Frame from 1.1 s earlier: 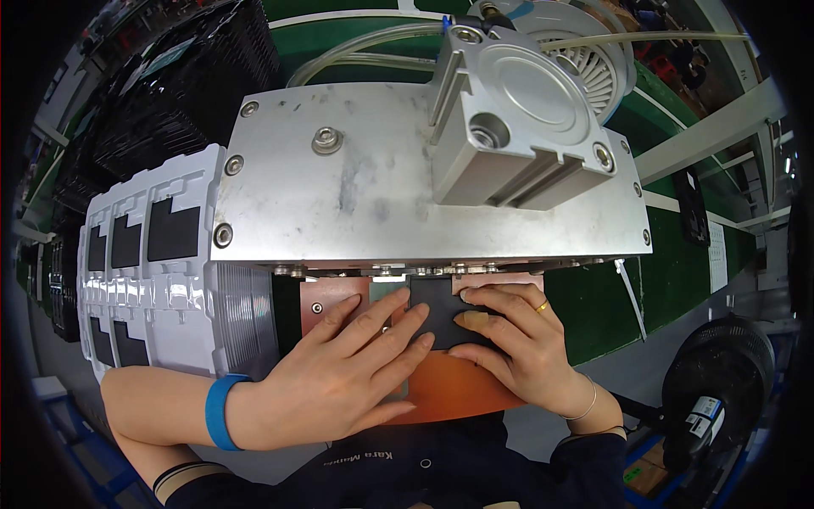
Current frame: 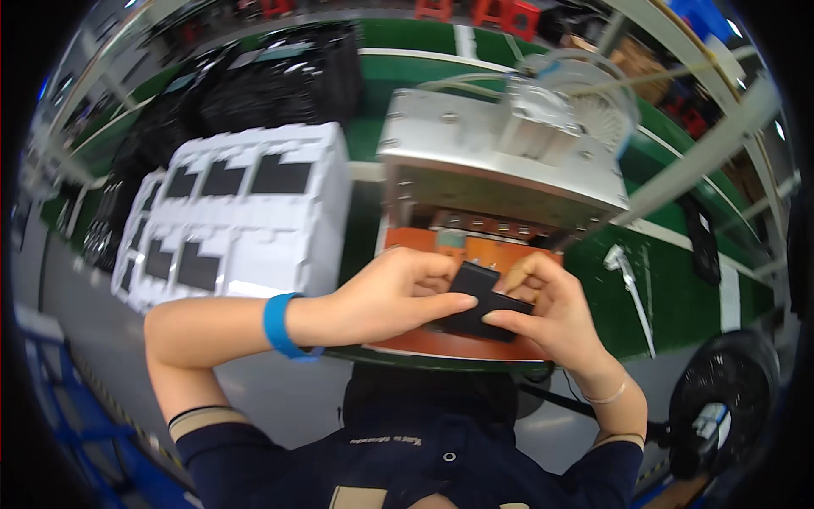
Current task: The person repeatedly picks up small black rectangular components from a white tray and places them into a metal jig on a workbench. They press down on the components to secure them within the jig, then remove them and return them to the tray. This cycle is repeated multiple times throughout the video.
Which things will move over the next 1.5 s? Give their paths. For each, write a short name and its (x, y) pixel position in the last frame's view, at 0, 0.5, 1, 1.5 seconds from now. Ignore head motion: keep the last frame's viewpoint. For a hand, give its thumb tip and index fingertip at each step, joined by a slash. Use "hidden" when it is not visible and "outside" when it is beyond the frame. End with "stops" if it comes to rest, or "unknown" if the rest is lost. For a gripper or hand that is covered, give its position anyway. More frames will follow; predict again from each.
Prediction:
black notched rectangular component: (483, 307) (241, 286) (258, 298) (258, 298)
left hand: (460, 306)/(464, 295) (223, 260)/(215, 234) (231, 263)/(235, 233) (155, 207)/(151, 219)
right hand: (489, 319)/(509, 288) (442, 486)/outside (441, 496)/outside outside

